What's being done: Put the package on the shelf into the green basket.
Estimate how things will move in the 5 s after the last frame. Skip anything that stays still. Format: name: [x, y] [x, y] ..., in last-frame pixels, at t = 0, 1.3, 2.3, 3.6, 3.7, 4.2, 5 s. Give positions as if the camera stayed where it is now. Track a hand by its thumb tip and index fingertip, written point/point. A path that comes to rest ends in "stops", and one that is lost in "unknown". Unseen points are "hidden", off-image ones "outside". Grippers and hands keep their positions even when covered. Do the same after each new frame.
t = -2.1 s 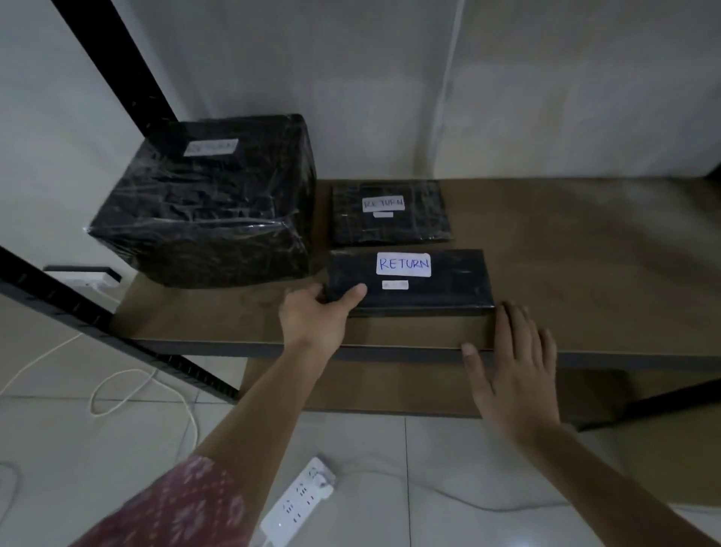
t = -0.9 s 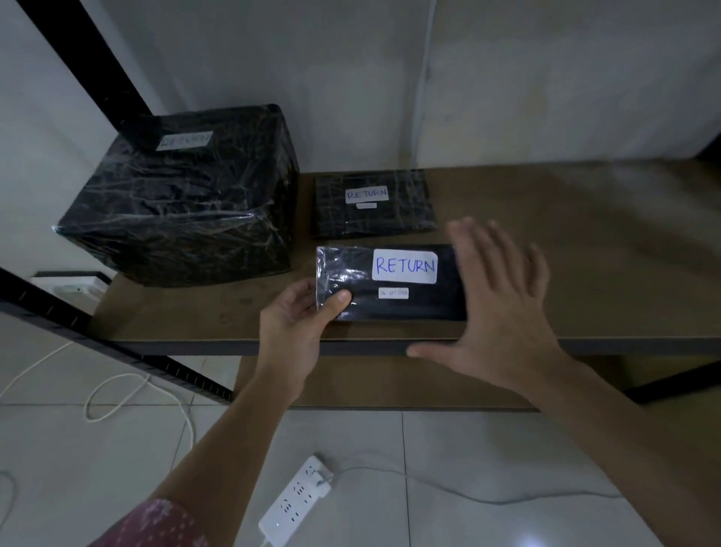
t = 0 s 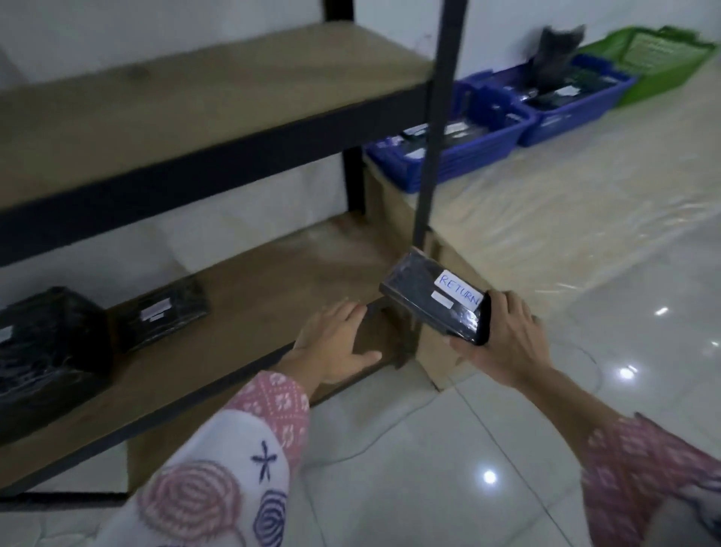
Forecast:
long narrow black package: [438, 297] outside [622, 45] outside outside hidden hidden
left hand: [385, 344]/[368, 293] [677, 83]/[652, 58] [638, 61]/[598, 62] [633, 106]/[584, 93] [632, 126]/[577, 118] [574, 239]/[496, 251] [270, 351]/[198, 346]
right hand: [448, 341]/[486, 303] outside [619, 70]/[608, 49] [619, 89]/[593, 71] [612, 111]/[582, 93] [524, 229]/[483, 208] [271, 322]/[247, 296]

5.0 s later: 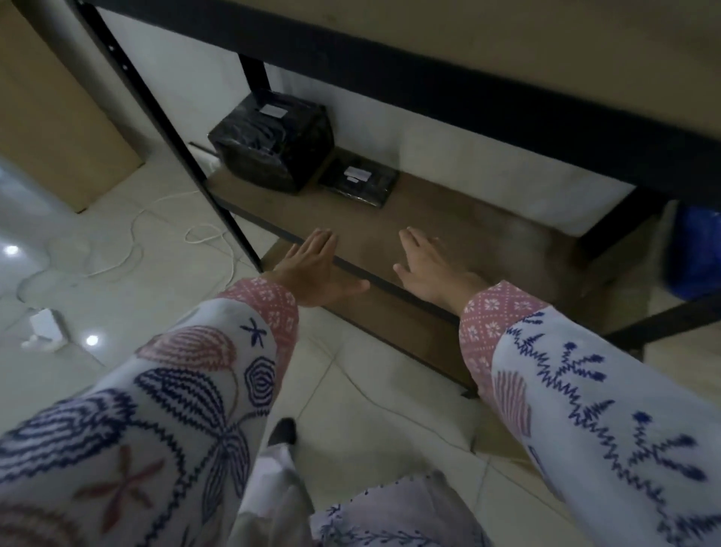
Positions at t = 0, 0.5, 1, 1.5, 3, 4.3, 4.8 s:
flat wide black package: [359, 179] [359, 179] [359, 179] [362, 182] [414, 296] outside hidden
left hand: [369, 282]/[339, 227] [304, 228]/[298, 187] [321, 228]/[319, 207] [319, 230]/[316, 216] [329, 340]/[356, 259] outside outside
right hand: [396, 263]/[403, 227] [331, 214]/[349, 188] [357, 211]/[371, 195] [353, 188]/[397, 195] [429, 336]/[453, 332] unknown

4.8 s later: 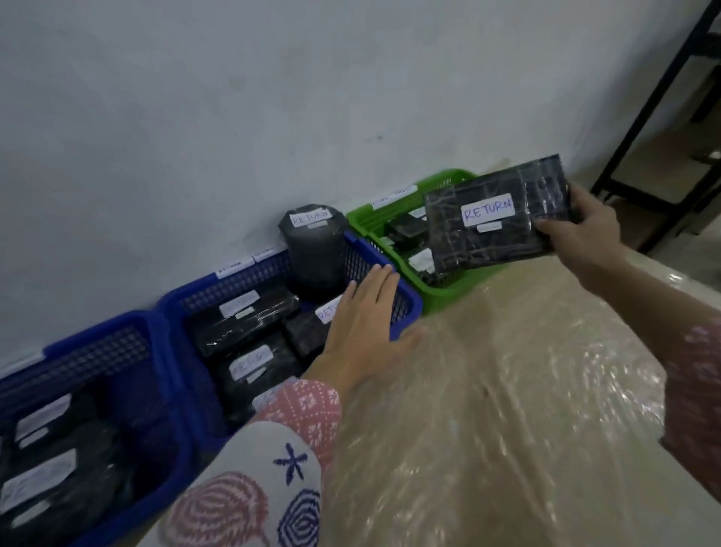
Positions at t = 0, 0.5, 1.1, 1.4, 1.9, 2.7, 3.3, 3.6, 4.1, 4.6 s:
flat wide black package: [498, 214] [497, 200] [489, 230] [487, 234] [489, 233] [515, 232] hidden hidden hidden hidden
left hand: [429, 321]/[398, 261] [485, 257]/[451, 230] [490, 257]/[448, 251] [503, 245]/[448, 250] [490, 254]/[445, 250] [463, 313]/[421, 284] outside unknown
right hand: [538, 222]/[543, 187] [515, 199]/[507, 179] [490, 235]/[493, 207] [485, 257]/[463, 236] [485, 238]/[478, 235] [463, 278]/[448, 276] outside outside unknown

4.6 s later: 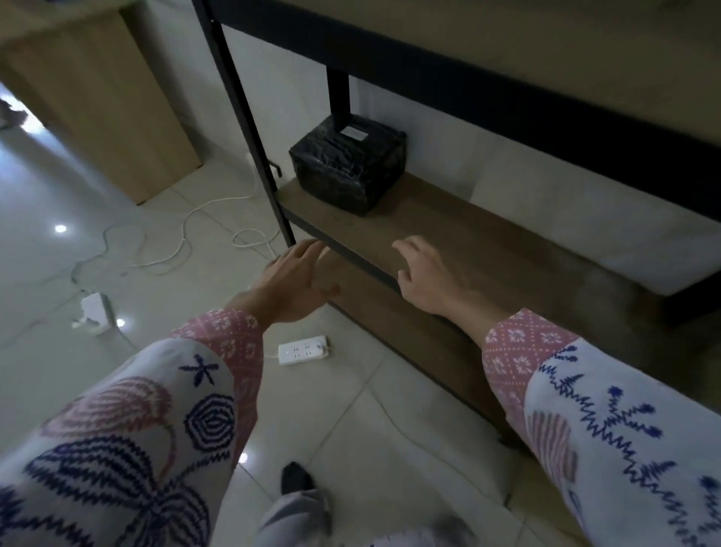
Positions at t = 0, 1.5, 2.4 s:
large black wrapped box: [348, 162] [350, 166] [336, 180]
left hand: [345, 284]/[330, 232] [321, 138]/[306, 129] [308, 166]/[299, 145]
right hand: [402, 270]/[393, 243] [359, 163]/[373, 176] [336, 187]/[365, 182]

